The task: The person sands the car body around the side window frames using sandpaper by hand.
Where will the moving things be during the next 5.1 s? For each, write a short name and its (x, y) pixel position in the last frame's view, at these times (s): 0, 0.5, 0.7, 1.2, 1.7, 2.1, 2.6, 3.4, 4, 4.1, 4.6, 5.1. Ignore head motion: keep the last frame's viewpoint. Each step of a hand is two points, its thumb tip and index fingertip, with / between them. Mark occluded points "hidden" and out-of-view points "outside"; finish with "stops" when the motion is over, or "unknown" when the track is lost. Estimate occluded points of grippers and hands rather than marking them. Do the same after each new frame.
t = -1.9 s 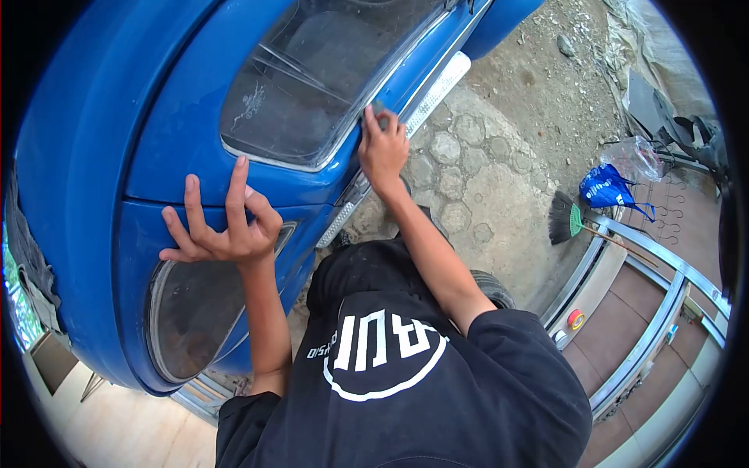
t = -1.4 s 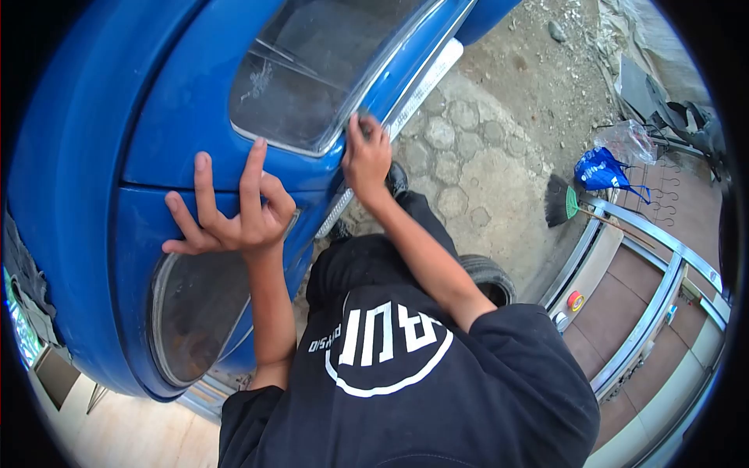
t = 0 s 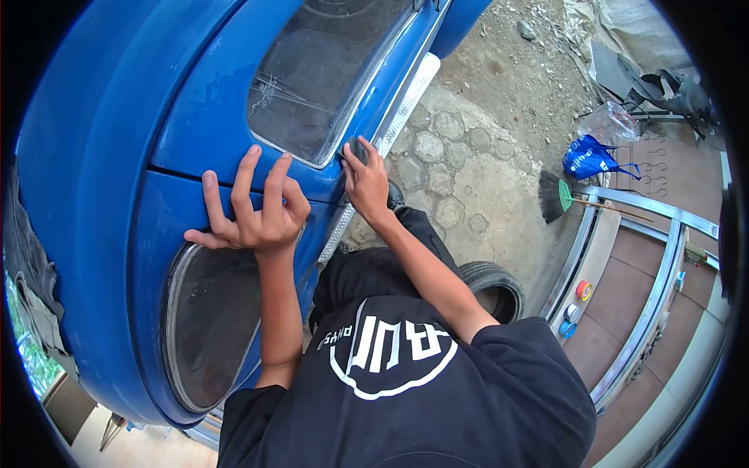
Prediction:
dark gray sandpaper sheet: (358, 152) (350, 170) (347, 175) (347, 171) (352, 165) (351, 175) (365, 158) (360, 142) (356, 148) (355, 148) (356, 147) (356, 154)
left hand: (273, 171)/(284, 162) (270, 171)/(282, 165) (269, 172)/(281, 165) (267, 172)/(283, 163) (349, 194)/(350, 186) (349, 205)/(350, 199) (345, 194)/(349, 188) (342, 149)/(353, 158) (332, 160)/(346, 167) (333, 156)/(347, 165) (335, 157)/(354, 169) (331, 164)/(350, 174)
right hand: (347, 162)/(345, 147) (345, 150)/(356, 144) (339, 153)/(352, 148) (340, 146)/(359, 144) (343, 141)/(361, 136) (334, 158)/(353, 146) (347, 148)/(366, 139) (351, 128)/(357, 114) (357, 128)/(360, 118) (357, 126)/(360, 116) (359, 125)/(362, 116) (365, 103)/(374, 107)

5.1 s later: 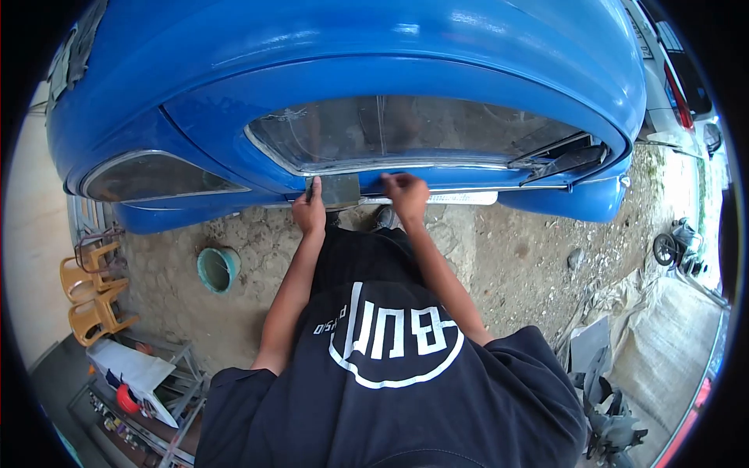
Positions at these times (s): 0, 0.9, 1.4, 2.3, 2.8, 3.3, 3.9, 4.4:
dark gray sandpaper sheet: (337, 191) (350, 189) (346, 189) (373, 186) (447, 182) (472, 182) (468, 180) (445, 180)
left hand: (315, 177)/(320, 196) (333, 175)/(334, 196) (332, 176)/(330, 198) (359, 171)/(359, 193) (436, 168)/(428, 188) (456, 168)/(445, 189) (458, 167)/(441, 186) (434, 169)/(419, 184)
right hand: (380, 175)/(385, 183) (357, 173)/(370, 193) (356, 173)/(370, 192) (387, 171)/(396, 186) (466, 171)/(461, 188) (492, 170)/(485, 187) (485, 168)/(483, 185) (463, 166)/(461, 185)

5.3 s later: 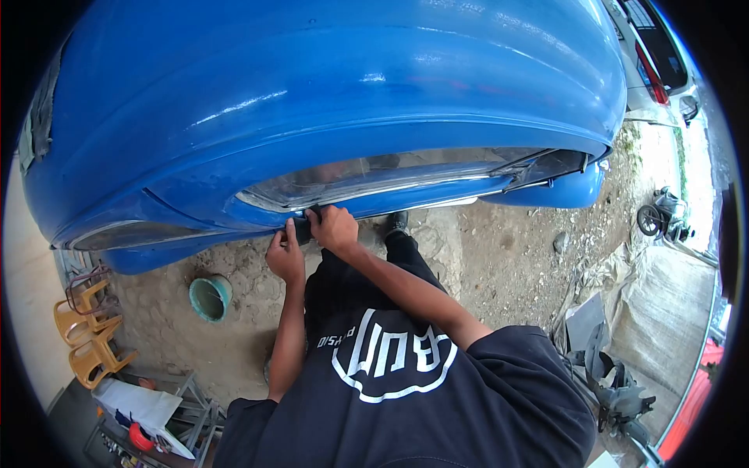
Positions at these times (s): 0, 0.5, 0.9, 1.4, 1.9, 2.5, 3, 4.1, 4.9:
dark gray sandpaper sheet: (303, 228) (364, 212) (426, 199) (459, 194) (369, 209) (318, 222) (449, 200) (468, 187) (481, 186)
left hand: (290, 219)/(291, 232) (346, 201)/(343, 222) (415, 186)/(410, 212) (451, 183)/(443, 207) (352, 198)/(350, 222) (302, 212)/(300, 231) (401, 204)/(406, 226) (447, 198)/(448, 192) (435, 204)/(447, 193)
right hand: (308, 210)/(324, 223) (379, 194)/(388, 213) (443, 184)/(443, 199) (473, 181)/(467, 195) (383, 193)/(392, 213) (328, 205)/(341, 222) (464, 186)/(461, 201) (486, 178)/(490, 199) (485, 174)/(497, 177)

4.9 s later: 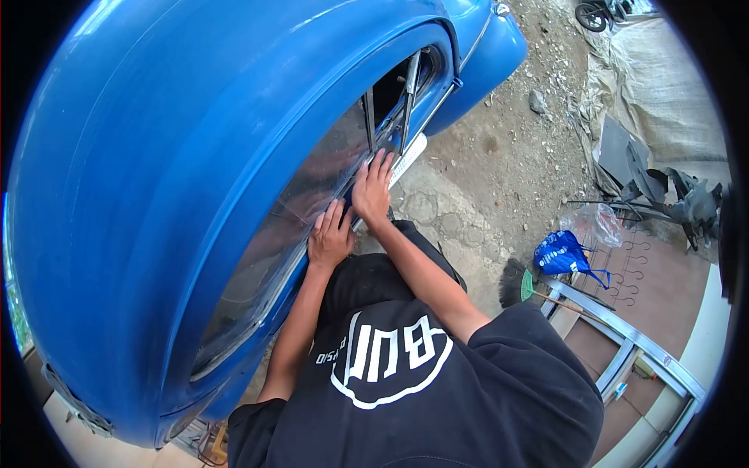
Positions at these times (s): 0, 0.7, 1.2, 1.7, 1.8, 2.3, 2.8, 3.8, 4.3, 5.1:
dark gray sandpaper sheet: (374, 171) (391, 146) (385, 153) (393, 161) (400, 148) (437, 91) (428, 108) (428, 111) (424, 110) (417, 119)
chrome-framed car vent window: (410, 96) (410, 96) (410, 96) (410, 96) (410, 96) (410, 96) (382, 109) (380, 111) (379, 110) (374, 106)
left hand: (349, 226)/(350, 209) (349, 228)/(351, 210) (349, 229)/(351, 211) (348, 229)/(352, 211) (348, 227)/(352, 208) (349, 224)/(353, 210) (393, 136)/(385, 154) stops
right hand: (366, 160)/(385, 146) (379, 154)/(390, 140) (369, 167)/(383, 149) (380, 168)/(392, 150) (389, 153)/(403, 135) (420, 111)/(427, 92) (417, 119)/(422, 100) (414, 137)/(426, 103) (416, 136)/(427, 99) (411, 146)/(418, 107)

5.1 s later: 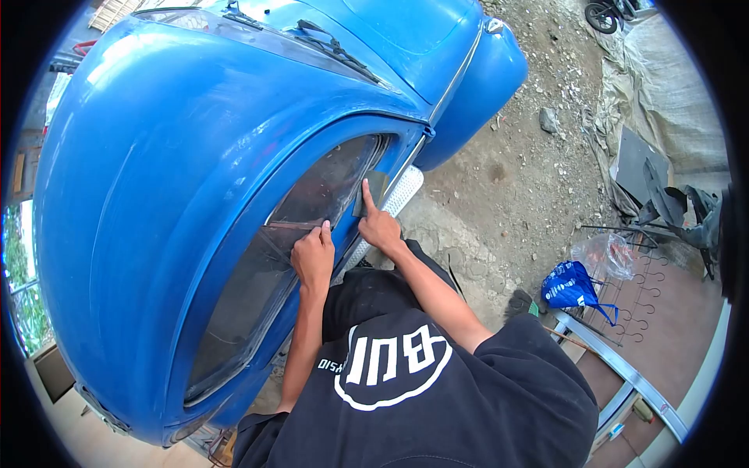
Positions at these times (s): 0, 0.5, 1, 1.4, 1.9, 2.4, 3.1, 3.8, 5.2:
dark gray sandpaper sheet: (371, 191) (371, 195) (347, 234) (308, 285) (275, 339) (266, 354) (271, 348) (275, 345) (290, 317)
chrome-framed car vent window: (318, 191) (271, 223) stops
left hand: (327, 223)/(323, 240) (345, 249)/(341, 244) (344, 248)/(342, 251) (307, 296)/(305, 297) (281, 349)/(279, 345) (271, 359)/(271, 353) (287, 370)/(287, 364) (294, 374)/(294, 368) (300, 355)/(302, 348)
right hand: (365, 220)/(372, 177) (371, 226)/(362, 186) (363, 262)/(333, 236) (333, 287)/(293, 287) (297, 331)/(260, 340) (282, 344)/(254, 353) (281, 335)/(257, 353) (277, 330)/(256, 352) (295, 301)/(273, 320)

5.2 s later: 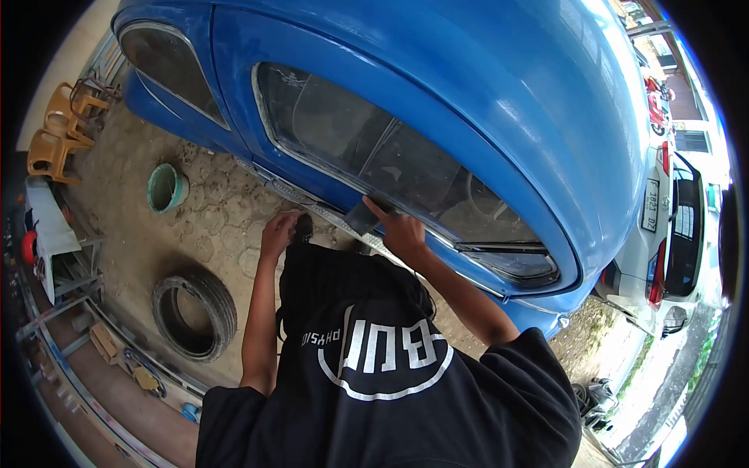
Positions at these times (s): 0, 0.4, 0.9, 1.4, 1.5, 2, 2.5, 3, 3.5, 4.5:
dark gray sandpaper sheet: (366, 214) (350, 207) (345, 204) (320, 196) (319, 194) (300, 187) (313, 195) (318, 198) (320, 197) (404, 237)
left hand: (292, 216)/(296, 214) (336, 207)/(336, 206) (333, 205)/(334, 205) (297, 207)/(305, 206) (289, 210)/(298, 208) (258, 239)/(264, 236) (264, 283)/(268, 283) (253, 262)/(258, 264) (259, 271)/(263, 271) (298, 255)/(298, 254)
right hand: (385, 218)/(362, 194) (364, 224)/(349, 190) (347, 237)/(330, 210) (320, 223)/(307, 193) (323, 220)/(312, 188) (306, 210)/(302, 173) (311, 213)/(309, 177) (319, 220)/(316, 185) (322, 218)/(320, 181) (401, 256)/(407, 225)

